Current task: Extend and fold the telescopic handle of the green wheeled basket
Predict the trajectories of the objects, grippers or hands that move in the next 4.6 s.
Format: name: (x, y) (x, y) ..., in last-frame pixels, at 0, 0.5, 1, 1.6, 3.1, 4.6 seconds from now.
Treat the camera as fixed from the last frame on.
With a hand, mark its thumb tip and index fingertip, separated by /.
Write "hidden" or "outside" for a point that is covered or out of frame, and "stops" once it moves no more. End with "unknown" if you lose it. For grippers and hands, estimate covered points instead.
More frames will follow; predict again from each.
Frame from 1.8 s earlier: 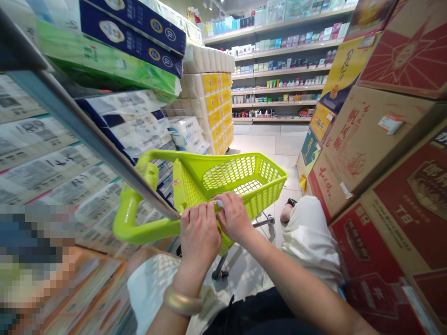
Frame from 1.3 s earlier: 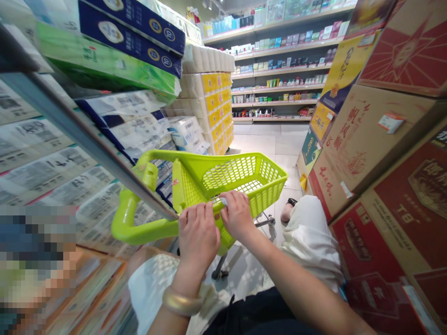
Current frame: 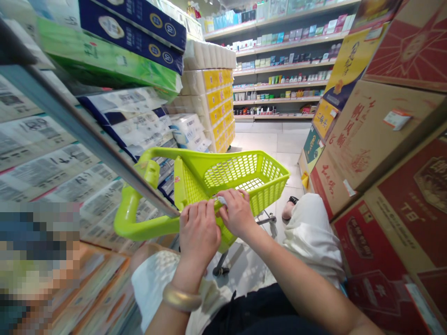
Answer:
small white wipe: (222, 199) (221, 198) (220, 196) (227, 196) (226, 198) (233, 197)
left hand: (212, 220)/(214, 202) (211, 220)/(213, 202) (211, 217)/(214, 200) (210, 218)/(213, 199) (204, 218)/(208, 203) (199, 217)/(203, 203)
right hand: (224, 206)/(217, 198) (224, 205)/(217, 197) (223, 204)/(216, 196) (229, 202)/(221, 195) (228, 205)/(221, 196) (234, 203)/(227, 195)

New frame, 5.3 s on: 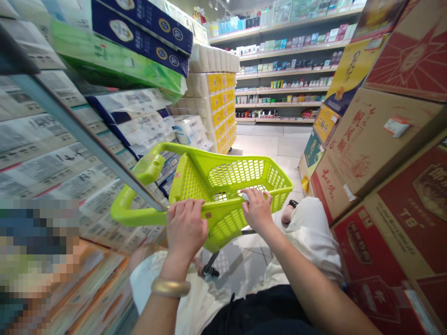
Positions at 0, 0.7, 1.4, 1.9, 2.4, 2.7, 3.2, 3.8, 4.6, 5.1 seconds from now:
lime green wheeled shopping basket: (217, 189) (217, 189) (216, 188) (216, 187) (218, 186) (221, 182) (222, 181) (222, 182) (219, 187) (217, 188)
small white wipe: (245, 196) (246, 196) (251, 195) (246, 196) (237, 195) (241, 190) (248, 190) (246, 198) (239, 206) (243, 209)
left hand: (200, 217)/(204, 203) (199, 216)/(203, 203) (226, 217)/(229, 199) (224, 220)/(228, 199) (227, 215)/(232, 195) (229, 210)/(234, 191) (222, 206)/(227, 190) (220, 207)/(221, 195) (222, 205)/(216, 203) (221, 208)/(216, 205)
right hand: (246, 202)/(240, 194) (247, 202)/(241, 194) (249, 201)/(244, 192) (249, 201)/(243, 192) (239, 200)/(233, 192) (240, 194)/(236, 188) (248, 195)/(244, 187) (247, 205)/(242, 195) (242, 215)/(236, 203) (246, 216)/(239, 205)

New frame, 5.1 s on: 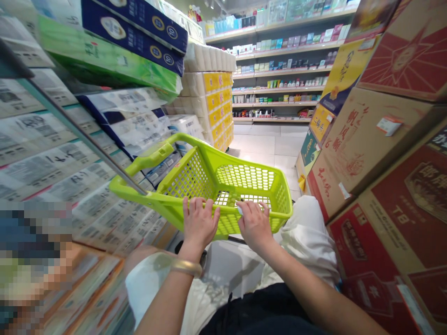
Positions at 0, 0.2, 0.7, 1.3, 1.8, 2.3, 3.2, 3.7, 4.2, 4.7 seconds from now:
small white wipe: (240, 208) (235, 208) (239, 210) (240, 210) (234, 209) (220, 208) (244, 209) (228, 210) (235, 208) (255, 211)
right hand: (242, 216)/(235, 205) (237, 216)/(231, 204) (242, 218)/(235, 206) (242, 217)/(236, 206) (238, 216)/(230, 206) (223, 212)/(218, 204) (247, 218)/(239, 206) (234, 217)/(227, 206) (240, 217)/(233, 206) (258, 219)/(250, 207)

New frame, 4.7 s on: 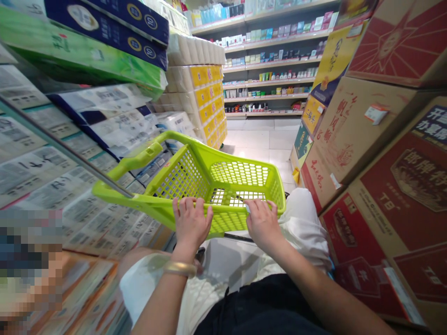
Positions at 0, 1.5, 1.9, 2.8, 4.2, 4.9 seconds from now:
small white wipe: (248, 207) (246, 208) (249, 208) (242, 220) (235, 222) (238, 225)
left hand: (210, 207)/(204, 205) (210, 208)/(204, 206) (210, 208)/(204, 206) (227, 217)/(229, 210) (222, 213)/(220, 212) (221, 214)/(220, 213)
right hand: (251, 215)/(243, 203) (250, 215)/(243, 204) (254, 214)/(246, 204) (248, 226)/(238, 216) (240, 228)/(230, 215) (242, 231)/(233, 217)

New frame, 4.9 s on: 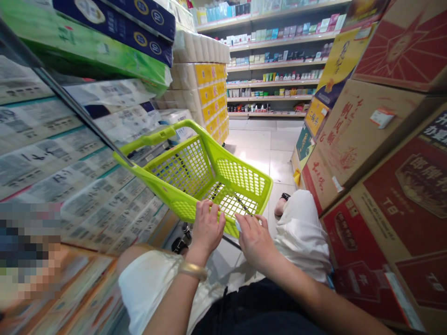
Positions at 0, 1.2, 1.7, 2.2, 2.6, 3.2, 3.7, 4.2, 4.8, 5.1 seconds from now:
small white wipe: (238, 224) (236, 227) (233, 227) (230, 222) (228, 219) (229, 220) (230, 222) (235, 212) (237, 211) (220, 223)
left hand: (222, 213)/(221, 212) (220, 214)/(219, 214) (219, 214)/(217, 214) (219, 211)/(216, 211) (222, 210)/(219, 211) (222, 211)/(219, 211) (218, 209)/(218, 210) (214, 215)/(213, 204) (212, 218)/(216, 213) (210, 220)/(215, 217)
right hand: (243, 231)/(233, 216) (242, 237)/(231, 222) (238, 236)/(228, 221) (236, 230)/(227, 217) (234, 226)/(225, 213) (235, 228)/(226, 215) (235, 231)/(227, 216) (239, 221)/(230, 208) (239, 217)/(231, 209) (224, 228)/(217, 221)

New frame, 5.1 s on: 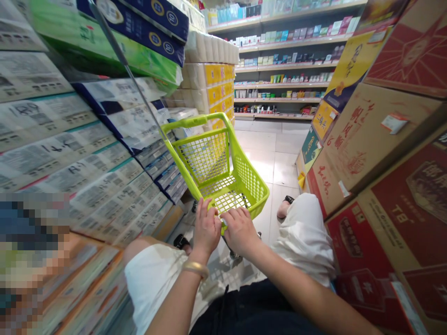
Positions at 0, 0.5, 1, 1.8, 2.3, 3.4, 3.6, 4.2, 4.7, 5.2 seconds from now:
small white wipe: (224, 221) (241, 214) (228, 222) (246, 212) (240, 217) (239, 220) (251, 214) (252, 212) (249, 215) (243, 219)
left hand: (214, 218)/(219, 215) (216, 219)/(221, 216) (220, 218)/(224, 216) (225, 215)/(225, 223) (223, 217)/(224, 226) (227, 219)/(228, 226) stops
right hand: (228, 226)/(221, 219) (245, 221)/(238, 215) (232, 226)/(225, 220) (249, 218)/(241, 211) (245, 223)/(236, 215) (243, 225)/(234, 220) (254, 220)/(245, 212) (256, 218)/(247, 211) (253, 221)/(244, 214) (248, 224)/(238, 218)

